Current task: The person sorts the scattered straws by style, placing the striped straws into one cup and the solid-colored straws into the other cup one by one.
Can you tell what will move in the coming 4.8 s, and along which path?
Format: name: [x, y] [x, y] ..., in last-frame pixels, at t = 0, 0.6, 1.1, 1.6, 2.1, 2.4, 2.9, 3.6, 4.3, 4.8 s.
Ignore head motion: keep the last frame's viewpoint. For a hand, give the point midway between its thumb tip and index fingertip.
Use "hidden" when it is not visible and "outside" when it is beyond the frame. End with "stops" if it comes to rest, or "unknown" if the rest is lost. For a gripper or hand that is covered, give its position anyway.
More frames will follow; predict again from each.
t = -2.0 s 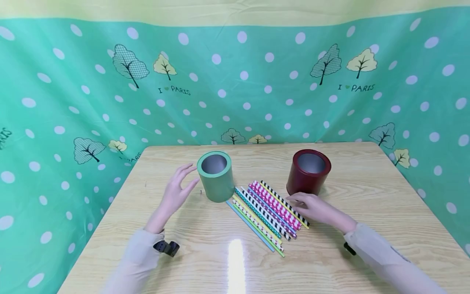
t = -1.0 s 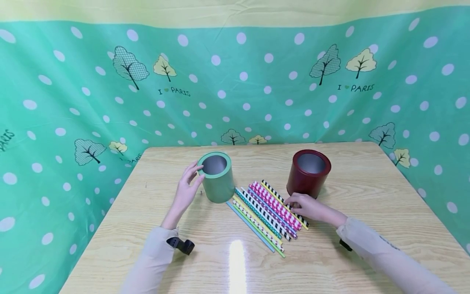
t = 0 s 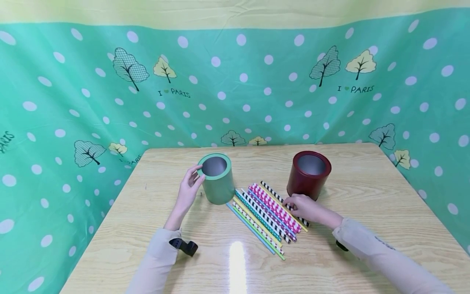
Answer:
black and white striped straw: [285, 204] [278, 194] [270, 183] [261, 173] [257, 163] [253, 154] [245, 146] [234, 142] [222, 170] [222, 170]
right hand: [284, 211] [278, 200] [271, 189] [263, 181] [255, 172] [249, 164] [239, 154] [227, 151] [229, 160] [236, 172]

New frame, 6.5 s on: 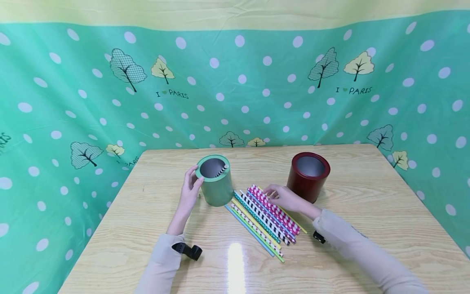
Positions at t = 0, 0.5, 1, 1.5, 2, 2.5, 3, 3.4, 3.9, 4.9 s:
pink and white striped straw: [276, 207] [276, 207] [276, 207] [277, 207] [277, 207] [276, 204] [274, 201] [272, 197] [269, 193] [261, 180]
right hand: [263, 198] [266, 202] [267, 204] [268, 205] [267, 205] [268, 201] [268, 198] [267, 194] [265, 189] [259, 178]

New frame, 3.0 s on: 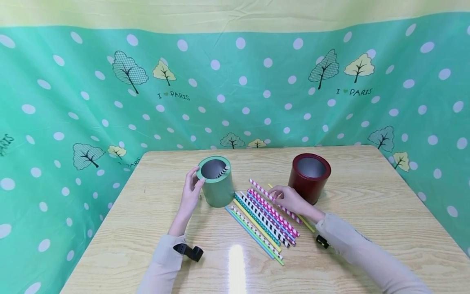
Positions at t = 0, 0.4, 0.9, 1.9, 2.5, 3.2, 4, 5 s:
pink and white striped straw: [275, 201] [272, 198] [270, 194] [262, 181] [253, 158] [245, 143] [233, 152] [224, 170]
right hand: [269, 198] [268, 195] [266, 190] [259, 178] [251, 159] [241, 144] [231, 151] [245, 176]

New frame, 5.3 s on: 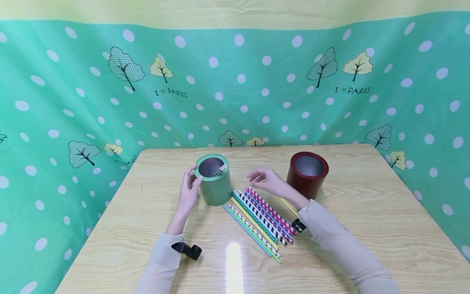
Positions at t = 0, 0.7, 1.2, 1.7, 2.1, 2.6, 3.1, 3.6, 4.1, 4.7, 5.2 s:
pink and white striped straw: [272, 210] [272, 210] [272, 210] [272, 210] [273, 210] [275, 209] [275, 209] [276, 209] [275, 205] [271, 200] [268, 195]
right hand: [247, 182] [256, 193] [260, 199] [262, 204] [262, 205] [263, 206] [263, 205] [263, 203] [265, 198] [263, 192] [260, 187]

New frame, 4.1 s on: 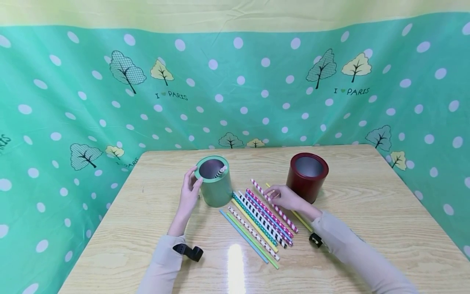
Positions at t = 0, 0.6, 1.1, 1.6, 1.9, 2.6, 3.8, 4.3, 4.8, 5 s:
pink and white striped straw: [274, 205] [271, 200] [267, 195] [261, 186] [259, 182] [255, 165] [243, 150] [234, 153] [227, 162] [225, 167]
right hand: [265, 199] [263, 193] [260, 188] [257, 179] [255, 174] [253, 162] [242, 149] [233, 150] [231, 152] [235, 154]

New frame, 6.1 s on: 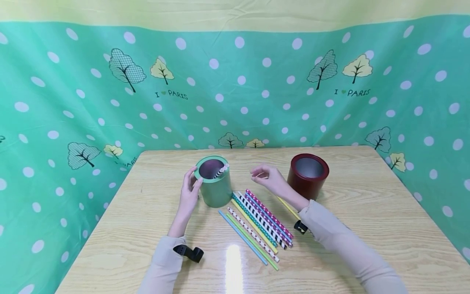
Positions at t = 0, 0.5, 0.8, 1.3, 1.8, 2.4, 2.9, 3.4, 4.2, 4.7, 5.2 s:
pink straw with white dots: [269, 213] [269, 213] [269, 213] [269, 213] [271, 213] [272, 213] [271, 213] [271, 211] [267, 201] [262, 192] [258, 181]
right hand: [249, 176] [253, 190] [255, 197] [257, 204] [257, 206] [258, 207] [258, 206] [259, 203] [257, 190] [254, 180] [252, 169]

